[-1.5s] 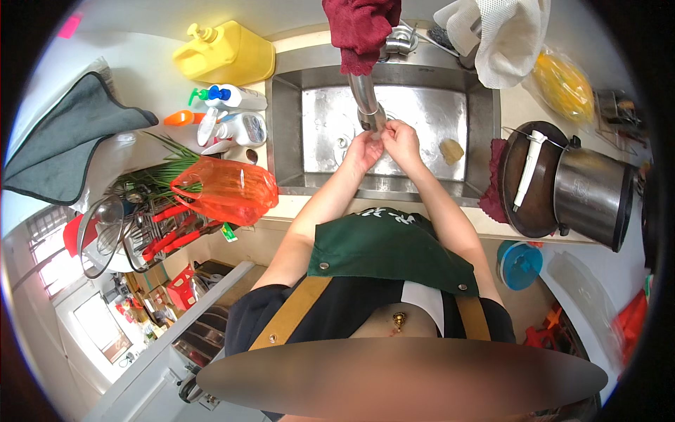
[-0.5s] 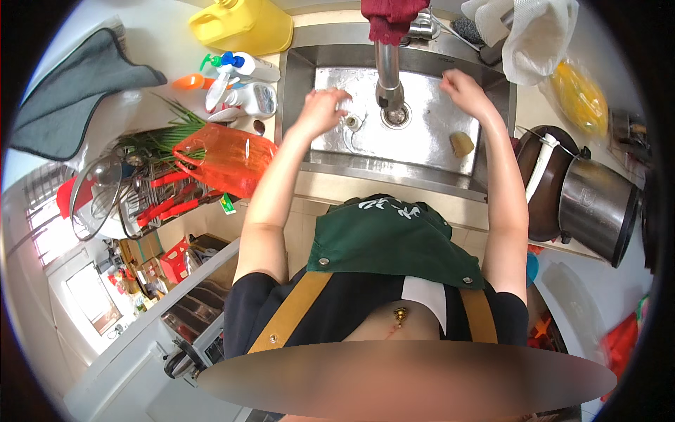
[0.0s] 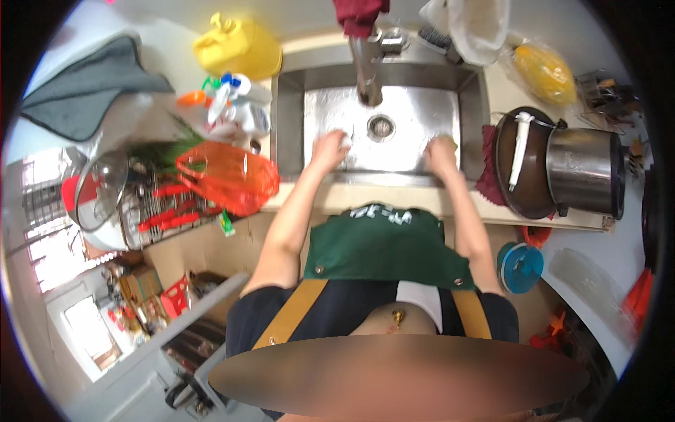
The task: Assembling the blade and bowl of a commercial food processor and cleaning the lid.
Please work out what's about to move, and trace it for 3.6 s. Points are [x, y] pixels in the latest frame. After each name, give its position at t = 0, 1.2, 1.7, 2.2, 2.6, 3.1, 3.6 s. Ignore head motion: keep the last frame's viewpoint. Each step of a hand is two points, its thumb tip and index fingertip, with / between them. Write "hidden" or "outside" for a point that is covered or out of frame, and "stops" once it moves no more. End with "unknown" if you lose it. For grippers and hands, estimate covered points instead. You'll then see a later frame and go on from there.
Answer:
small white plastic cap: hidden [396, 157] [428, 150] [381, 129] [397, 153] [393, 173] hidden
left hand: [345, 147]/[342, 136] [400, 163]/[395, 152] [429, 161]/[429, 145] [387, 139]/[383, 129] [402, 157]/[399, 147] [400, 174]/[392, 168] [345, 146]/[331, 141]
right hand: [429, 150]/[431, 152] [561, 256]/[563, 258] [565, 249]/[569, 254] [574, 252]/[584, 256] [568, 236]/[571, 238] [521, 153]/[533, 144] [513, 147]/[527, 147]

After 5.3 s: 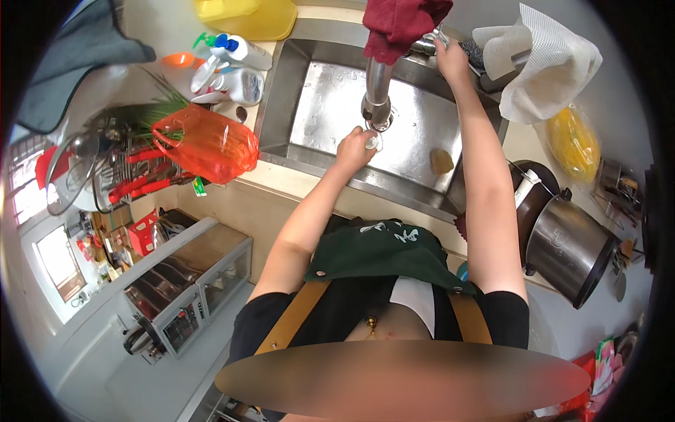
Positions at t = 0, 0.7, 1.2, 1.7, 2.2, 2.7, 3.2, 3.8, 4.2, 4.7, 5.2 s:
short white hub with two curved blades: [372, 140] [361, 134] [359, 134] [386, 122] [389, 124] [390, 131] [380, 128] [381, 120] [387, 119] [380, 119] [347, 119]
left hand: [374, 150]/[375, 137] [352, 147]/[357, 135] [349, 144]/[353, 131] [380, 130]/[378, 116] [370, 125]/[369, 120] [373, 126]/[378, 118] [366, 125]/[375, 124] [361, 116]/[371, 121] [367, 117]/[375, 121] [361, 118]/[368, 121] [347, 127]/[343, 121]
right hand: [437, 45]/[448, 45] [429, 63]/[430, 66] [382, 129]/[381, 129] [390, 124]/[393, 128] [402, 131]/[401, 130] [398, 127]/[402, 127] [394, 122]/[394, 126] [393, 134]/[392, 135] [386, 144]/[385, 126] [375, 144]/[374, 122] [429, 37]/[433, 28]

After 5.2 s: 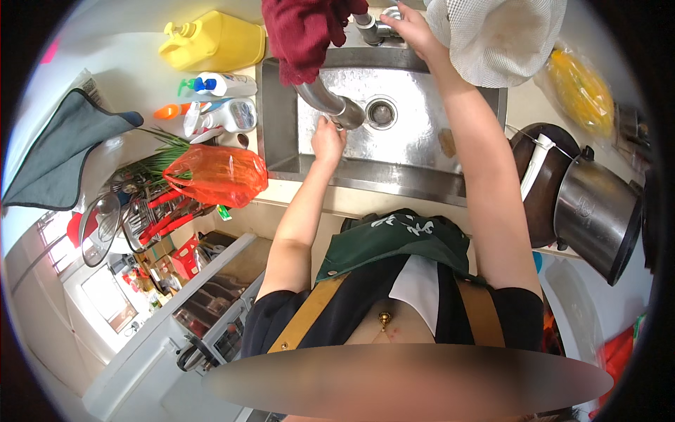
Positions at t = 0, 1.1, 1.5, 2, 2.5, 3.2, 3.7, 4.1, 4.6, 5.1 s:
short white hub with two curved blades: [337, 124] [313, 137] [316, 131] [309, 134] [299, 156] [326, 129] [384, 128] [417, 145] [424, 161] [398, 168]
small white plastic cap: hidden hidden hidden hidden hidden [319, 157] [370, 151] [407, 171] [419, 189] [394, 198]
yellow-brown sponge: [447, 142] [428, 127] [433, 152] [417, 125] [324, 32] [320, 26] stops
left hand: [343, 131]/[337, 126] [319, 135]/[306, 125] [322, 133]/[313, 123] [317, 137]/[302, 130] [303, 156]/[289, 150] [312, 136]/[325, 137] [371, 129]/[385, 136] [405, 148]/[416, 153] [411, 169]/[425, 170] [385, 177]/[400, 176]
right hand: [389, 19]/[394, 7] [430, 135]/[434, 122] [433, 148]/[442, 138] [418, 130]/[430, 118] [336, 50]/[342, 44] [497, 185]/[507, 179] [578, 278]/[588, 284] [613, 288]/[615, 289] [557, 252]/[556, 247] [559, 232]/[553, 217]

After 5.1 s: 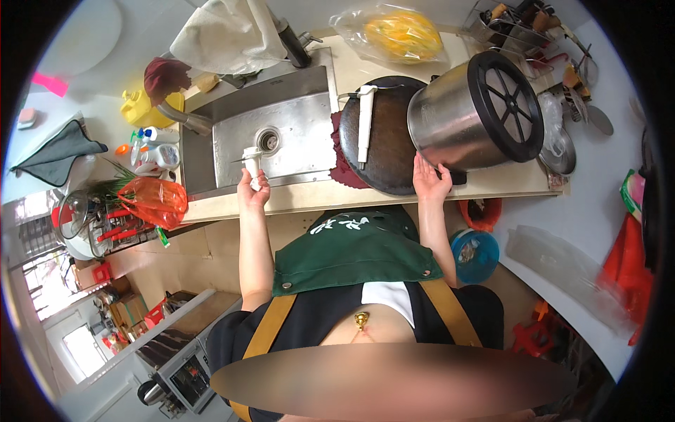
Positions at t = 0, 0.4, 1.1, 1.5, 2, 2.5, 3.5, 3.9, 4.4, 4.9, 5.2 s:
short white hub with two curved blades: [252, 160] [247, 160] [250, 167] [258, 165] [258, 159] [250, 162] [263, 162] [292, 160] [332, 161] [373, 132] [456, 98]
small white plastic cap: [256, 185] [251, 184] [253, 190] [262, 188] [261, 181] [255, 186] [261, 185] [291, 186] [326, 189] hidden hidden
stainless steel food processor bowl: [474, 113] [478, 113] [506, 86] [563, 83] hidden [592, 42] [514, 178] [540, 159] [535, 134] stops
left hand: [242, 168]/[257, 167] [238, 167]/[252, 167] [239, 175]/[252, 174] [248, 173]/[262, 172] [247, 166]/[260, 165] [241, 169]/[254, 168] [252, 167]/[264, 169] [279, 166]/[291, 167] [315, 166]/[321, 164] [365, 132]/[361, 123] [454, 106]/[445, 85]
right hand: [439, 164]/[428, 155] [458, 166]/[442, 150] [500, 139]/[510, 129] [564, 172]/[575, 157] [619, 226]/[638, 191] [594, 258]/[637, 198] [565, 157]/[565, 156] [545, 187]/[548, 180] [528, 182]/[530, 178] [551, 191]/[560, 181] [576, 185]/[581, 179]

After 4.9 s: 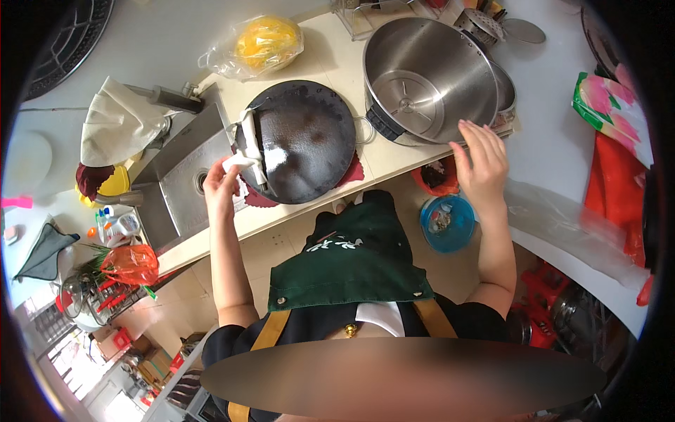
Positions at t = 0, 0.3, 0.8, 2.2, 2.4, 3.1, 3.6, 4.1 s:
short white hub with two curved blades: [242, 161] [269, 105] [436, 84] [482, 83] [485, 83] [435, 81] [417, 99] [410, 103]
small white plastic cap: hidden hidden hidden [452, 63] [447, 62] [330, 93] [271, 183] [273, 195]
left hand: [231, 167]/[230, 158] [264, 117]/[253, 98] [444, 74]/[419, 67] [466, 90]/[472, 55] [449, 84]/[464, 48] [342, 103]/[333, 75] [279, 184]/[267, 168] [278, 195]/[267, 182]
right hand: [457, 144]/[463, 128] [496, 122]/[501, 112] [507, 138]/[508, 134] [470, 90]/[491, 74] [474, 89]/[496, 73] [434, 82]/[434, 67] [423, 96]/[415, 86] [421, 106]/[409, 89]

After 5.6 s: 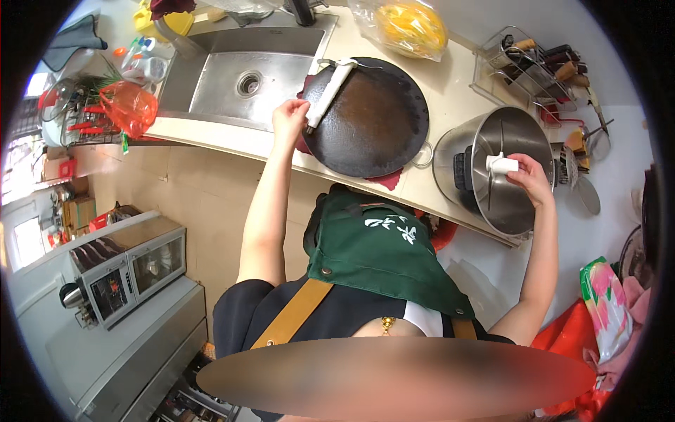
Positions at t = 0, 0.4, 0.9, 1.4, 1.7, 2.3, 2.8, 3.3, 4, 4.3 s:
short white hub with two curved blades: [502, 165] [530, 168] [533, 172] [529, 166] [534, 173] [532, 175] [546, 146] [393, 84] [354, 109] [352, 114]
long white shaft with curved blades: [330, 93] [331, 94] [319, 69] [272, 56] [309, 58] [336, 100] [350, 116] [356, 119] [355, 121] [356, 127]
left hand: [309, 106]/[307, 105] [318, 135]/[306, 128] [285, 110]/[288, 111] [257, 104]/[265, 102] [276, 95]/[285, 92] [293, 68]/[294, 63] [337, 101]/[336, 94] [367, 116]/[363, 99] [362, 123]/[358, 110] [346, 133]/[341, 118]
right hand: [511, 173]/[510, 158] [534, 184]/[539, 165] [538, 188]/[544, 170] [534, 182]/[541, 163] [538, 190]/[546, 171] [538, 193]/[547, 174] [551, 164]/[565, 141] [410, 94]/[400, 58] [374, 112]/[355, 92] [370, 116]/[354, 94]

